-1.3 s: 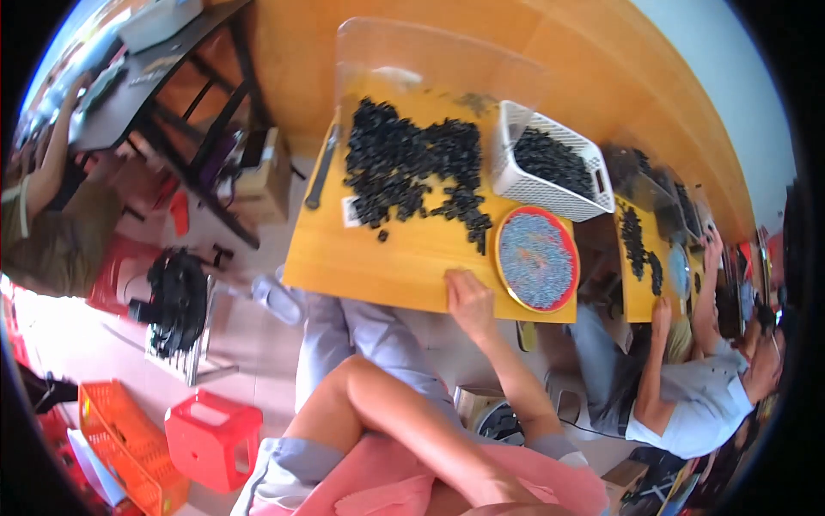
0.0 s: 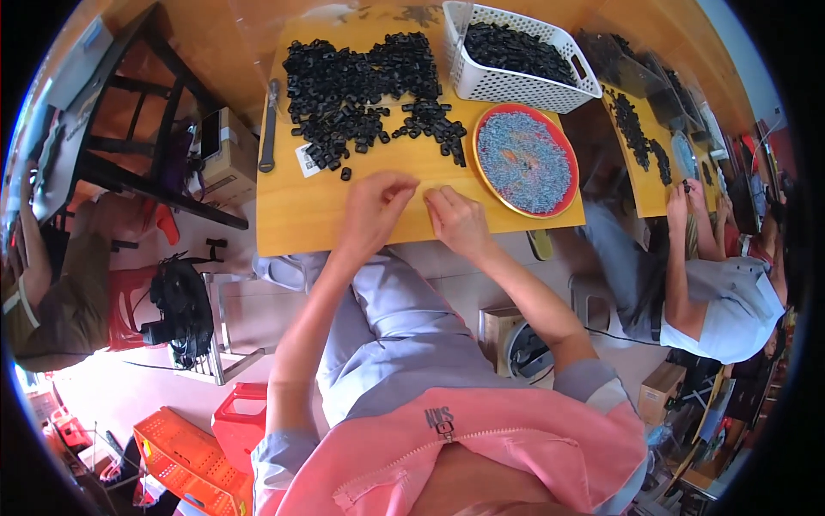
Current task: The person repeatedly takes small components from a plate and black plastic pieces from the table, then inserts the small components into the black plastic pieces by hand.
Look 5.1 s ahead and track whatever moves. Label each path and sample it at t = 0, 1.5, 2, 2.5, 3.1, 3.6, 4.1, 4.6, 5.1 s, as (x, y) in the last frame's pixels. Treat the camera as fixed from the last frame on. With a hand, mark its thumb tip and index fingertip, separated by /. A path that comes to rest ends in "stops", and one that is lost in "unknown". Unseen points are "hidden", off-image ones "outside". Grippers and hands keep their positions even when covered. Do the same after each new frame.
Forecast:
tiny metal spring: hidden hidden (531, 144) (430, 160) (412, 164) (405, 172) hidden hidden hidden
left hand: (409, 192)/(411, 181) (403, 182)/(401, 172) stops
right hand: (435, 203)/(435, 199) (531, 163)/(530, 155) (537, 150)/(537, 144) (443, 161)/(436, 152) (418, 168)/(418, 157) (411, 173)/(411, 165) (413, 177)/(411, 172) (417, 132)/(415, 129) (408, 134)/(402, 130)

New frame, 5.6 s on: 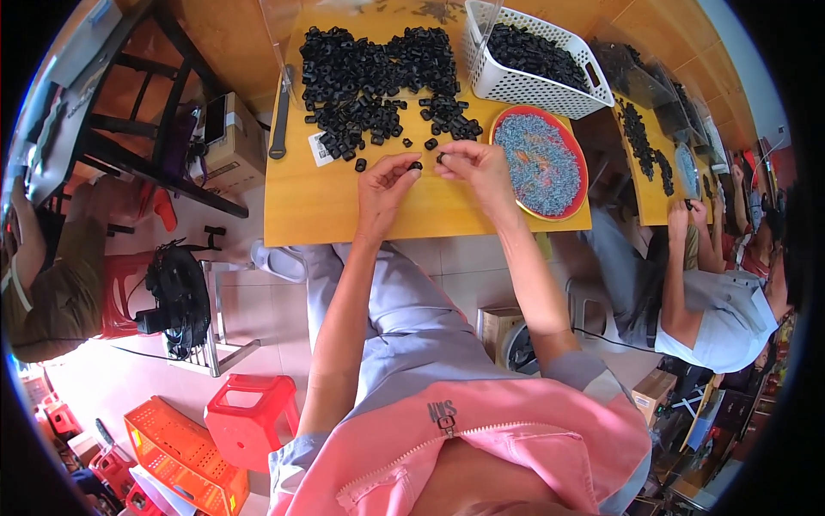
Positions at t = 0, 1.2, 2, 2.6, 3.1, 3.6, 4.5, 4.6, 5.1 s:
black plastic shell: (415, 165) (421, 175) (427, 169) (462, 154) hidden hidden hidden hidden hidden
small black plastic insert: (441, 157) (426, 175) hidden hidden hidden hidden hidden hidden hidden
black plastic shell: (431, 143) (431, 143) (431, 143) (431, 143) (431, 143) (431, 143) (427, 162) (421, 171) (423, 177)
tiny metal spring: hidden hidden hidden hidden hidden hidden (523, 156) (497, 170) (436, 170)
left hand: (420, 174)/(419, 157) (419, 179)/(420, 172) (420, 170)/(418, 165) (402, 178)/(402, 178) (406, 182)/(405, 182) (410, 178)/(408, 179) (424, 168)/(426, 160) (416, 175)/(420, 166) (422, 181)/(424, 171)
right hand: (446, 155)/(440, 150) (428, 172)/(425, 175) (422, 177)/(431, 161) (456, 162)/(465, 146) (599, 94)/(603, 83) (535, 173)/(536, 167) (532, 164)/(529, 158) (504, 169)/(500, 164) (440, 170)/(437, 164)

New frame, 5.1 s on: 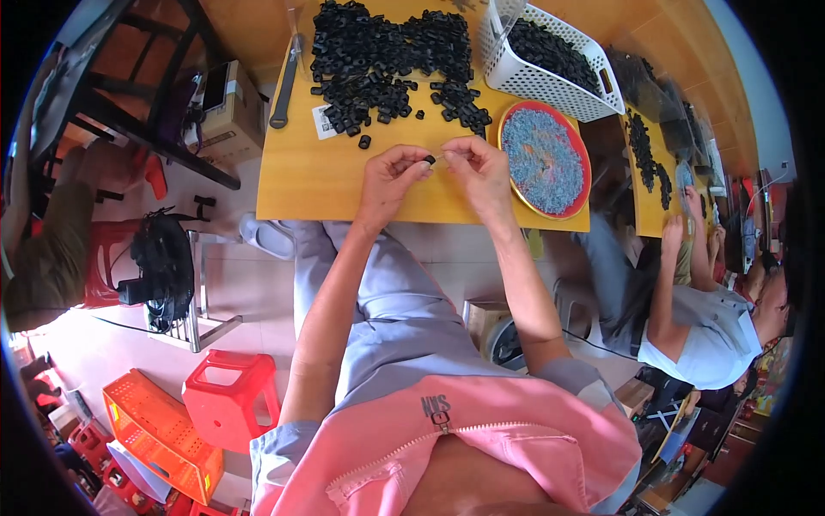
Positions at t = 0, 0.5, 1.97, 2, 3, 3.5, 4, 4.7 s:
black plastic shell: (429, 160) (407, 152) (410, 154) (411, 153) (421, 156) (426, 161) (428, 162) (430, 166)
small black plastic insert: (420, 114) (420, 114) (430, 120) (435, 124) (429, 156) (431, 161) (432, 162) hidden
left hand: (426, 164)/(429, 155) (408, 151)/(407, 141) (409, 157)/(404, 148) (409, 158)/(405, 149) (413, 160)/(413, 149) (420, 164)/(421, 155) (421, 164)/(422, 154) (427, 170)/(426, 164)
right hand: (446, 155)/(443, 149) (435, 161)/(434, 156) (435, 122)/(429, 117) (439, 125)/(430, 121) (436, 156)/(434, 149) (436, 161)/(437, 156) (439, 163)/(436, 157) (439, 166)/(437, 167)

